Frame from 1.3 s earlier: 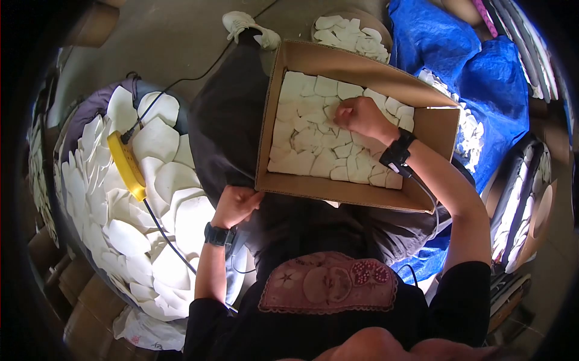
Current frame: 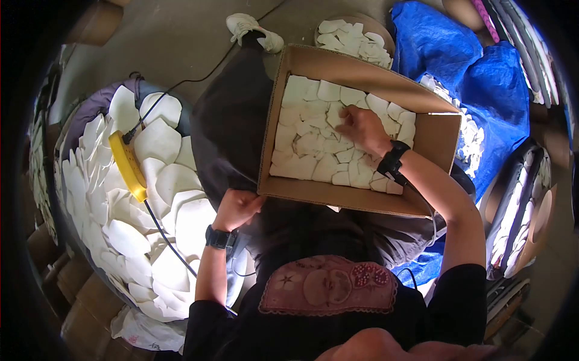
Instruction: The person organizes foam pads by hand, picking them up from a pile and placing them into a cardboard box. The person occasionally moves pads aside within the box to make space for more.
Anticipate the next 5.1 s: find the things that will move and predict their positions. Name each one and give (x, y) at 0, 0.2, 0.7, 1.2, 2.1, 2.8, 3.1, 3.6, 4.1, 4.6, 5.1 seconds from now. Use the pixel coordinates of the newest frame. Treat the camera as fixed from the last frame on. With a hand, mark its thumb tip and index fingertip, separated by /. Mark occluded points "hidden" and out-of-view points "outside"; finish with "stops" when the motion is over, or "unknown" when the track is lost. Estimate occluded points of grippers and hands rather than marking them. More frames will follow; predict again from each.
small white foam pad: (337, 115) (336, 115) (337, 119) (349, 117) (341, 117) (345, 119) (345, 119) (337, 118) (339, 117) (342, 117) (354, 118)
right hand: (343, 130)/(344, 122) (341, 133)/(348, 124) (351, 136)/(349, 125) (370, 145)/(367, 125) (351, 127)/(356, 118) (364, 115)/(368, 103) (365, 115)/(367, 106) (350, 120)/(347, 113) (350, 120)/(347, 110) (352, 123)/(354, 116) (369, 120)/(366, 110)

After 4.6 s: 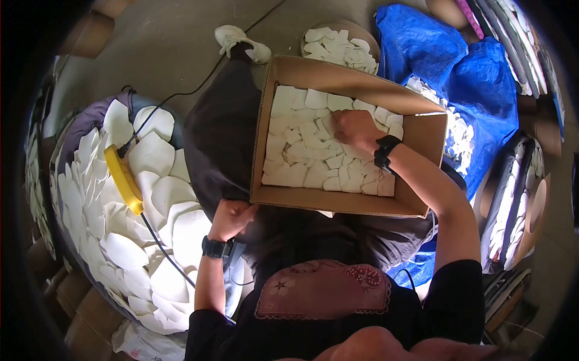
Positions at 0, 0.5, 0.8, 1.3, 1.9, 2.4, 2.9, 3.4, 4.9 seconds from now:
small white foam pad: (330, 124) (341, 124) (341, 124) (341, 124) (340, 125) (350, 127) stops
right hand: (340, 130)/(342, 122) (357, 125)/(354, 116) (365, 131)/(362, 123) (361, 137)/(361, 125) (349, 131)/(343, 122) (379, 131)/(375, 129) (380, 135)/(378, 131) (362, 146)/(361, 135) (373, 135)/(367, 133)

